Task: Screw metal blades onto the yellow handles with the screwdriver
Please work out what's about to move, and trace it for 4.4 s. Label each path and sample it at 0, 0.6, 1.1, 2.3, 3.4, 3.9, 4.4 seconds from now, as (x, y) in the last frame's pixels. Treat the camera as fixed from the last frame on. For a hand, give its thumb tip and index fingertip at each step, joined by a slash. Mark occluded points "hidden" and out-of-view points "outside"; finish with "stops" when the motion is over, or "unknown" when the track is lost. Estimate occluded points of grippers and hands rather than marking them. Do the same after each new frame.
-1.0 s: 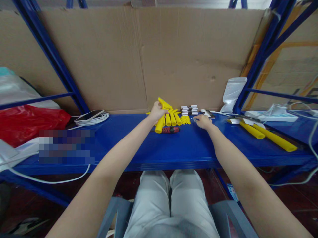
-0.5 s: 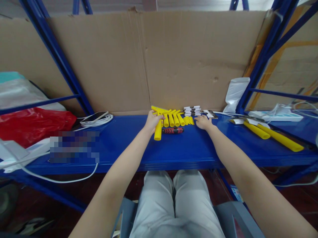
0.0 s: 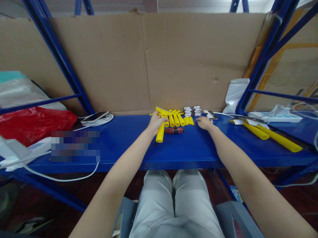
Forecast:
red and black screwdriver: (169, 131) (169, 131) (169, 131) (189, 110) (189, 108) (188, 108) (186, 109)
left hand: (167, 119)/(162, 111) (168, 120)/(162, 112) (168, 121)/(162, 112) (173, 125)/(170, 117) (171, 124)/(167, 115) (169, 123)/(166, 114) unknown
right hand: (199, 121)/(195, 119) (196, 120)/(192, 117) (175, 134)/(178, 134) (205, 98)/(198, 105) (205, 99)/(202, 102) (202, 99)/(202, 103) (198, 100)/(199, 105)

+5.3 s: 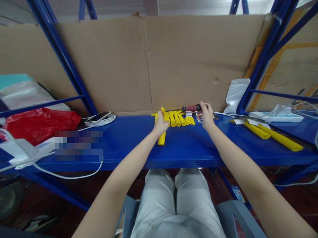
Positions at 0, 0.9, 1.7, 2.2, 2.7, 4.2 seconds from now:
right hand: (200, 99)/(200, 105) (198, 101)/(199, 108) (198, 101)/(198, 109) (196, 103)/(196, 110) stops

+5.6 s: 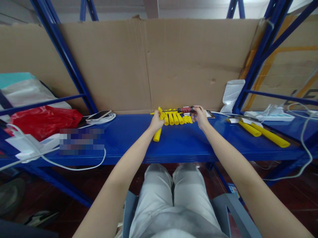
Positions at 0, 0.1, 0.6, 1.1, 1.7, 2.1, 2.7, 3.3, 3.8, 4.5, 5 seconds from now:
yellow T-shaped scraper handle: (158, 127) (159, 127) (158, 127) (159, 127) (158, 126) (163, 128) (167, 127) (168, 127) (162, 127) (189, 122) (191, 118)
red and black screwdriver: (182, 110) (182, 110) (182, 110) (184, 109) (180, 121) (171, 128) stops
left hand: (164, 121)/(162, 113) (164, 121)/(162, 113) (164, 122)/(162, 113) (164, 121)/(162, 112) (163, 119)/(161, 110) (170, 123)/(170, 114) (174, 125)/(178, 116) (175, 126)/(179, 116) (168, 121)/(167, 112) (195, 117)/(196, 113) (197, 114)/(199, 112)
right hand: (192, 104)/(194, 107) (192, 103)/(194, 108) (192, 103)/(194, 109) (195, 102)/(197, 107) (184, 113)/(188, 116) (176, 126)/(179, 125) (178, 117)/(180, 118) (178, 117)/(180, 117) (198, 116)/(201, 117) (206, 113)/(204, 113) unknown

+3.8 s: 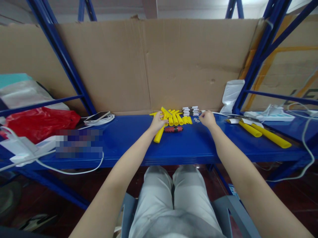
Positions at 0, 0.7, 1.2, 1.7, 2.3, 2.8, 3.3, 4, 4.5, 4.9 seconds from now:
yellow T-shaped scraper handle: (161, 128) (189, 123) (191, 118) (165, 116) (163, 123) (162, 123) (162, 124) (165, 124) (164, 121) (165, 121)
metal scraper blade: hidden hidden hidden hidden (179, 117) (187, 113) (203, 119) stops
small yellow plastic strip: hidden hidden hidden hidden hidden hidden hidden (179, 116) (189, 116) (190, 120)
left hand: (168, 122)/(166, 113) (195, 118)/(195, 113) (197, 115)/(199, 113) (170, 118)/(180, 112) (169, 124)/(179, 120) (165, 123)/(177, 119) (165, 124)/(176, 119) (171, 125)/(184, 119) (165, 122)/(173, 112) (166, 122)/(175, 113)
right hand: (198, 116)/(201, 118) (206, 113)/(203, 114) unknown

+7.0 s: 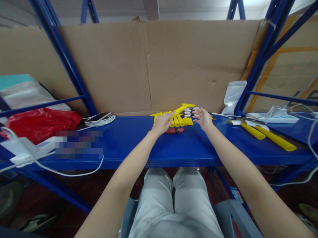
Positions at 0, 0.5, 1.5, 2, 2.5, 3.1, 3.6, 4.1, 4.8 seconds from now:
yellow T-shaped scraper handle: (179, 110) (151, 117) stops
yellow T-shaped scraper: (274, 138) (274, 138) (274, 138) (274, 138) (274, 138) (274, 138) hidden hidden (200, 113)
black and white packaging card: (254, 123) (254, 123) (254, 123) (254, 123) (254, 123) (254, 123) hidden hidden (188, 101)
left hand: (170, 119)/(174, 112) (151, 120)/(152, 116) unknown
right hand: (199, 107)/(195, 110) (192, 112)/(192, 112) stops

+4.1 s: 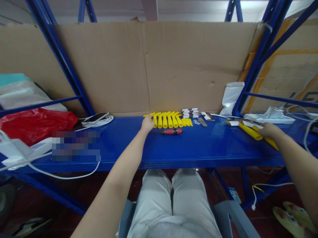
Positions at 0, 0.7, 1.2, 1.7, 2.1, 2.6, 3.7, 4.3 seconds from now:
yellow T-shaped scraper: hidden (198, 114) (183, 123) (181, 125) (176, 123) (169, 120) (158, 120) (156, 122)
black and white packaging card: hidden (186, 102) (174, 112) (172, 113) (170, 113) (167, 116) (167, 118) (184, 112)
left hand: (153, 120)/(154, 115) (169, 116)/(165, 106) (170, 116)/(172, 115) (176, 120)/(177, 117) (165, 115)/(167, 113) (161, 108)/(165, 107) (155, 114)/(151, 111) (155, 115)/(148, 111)

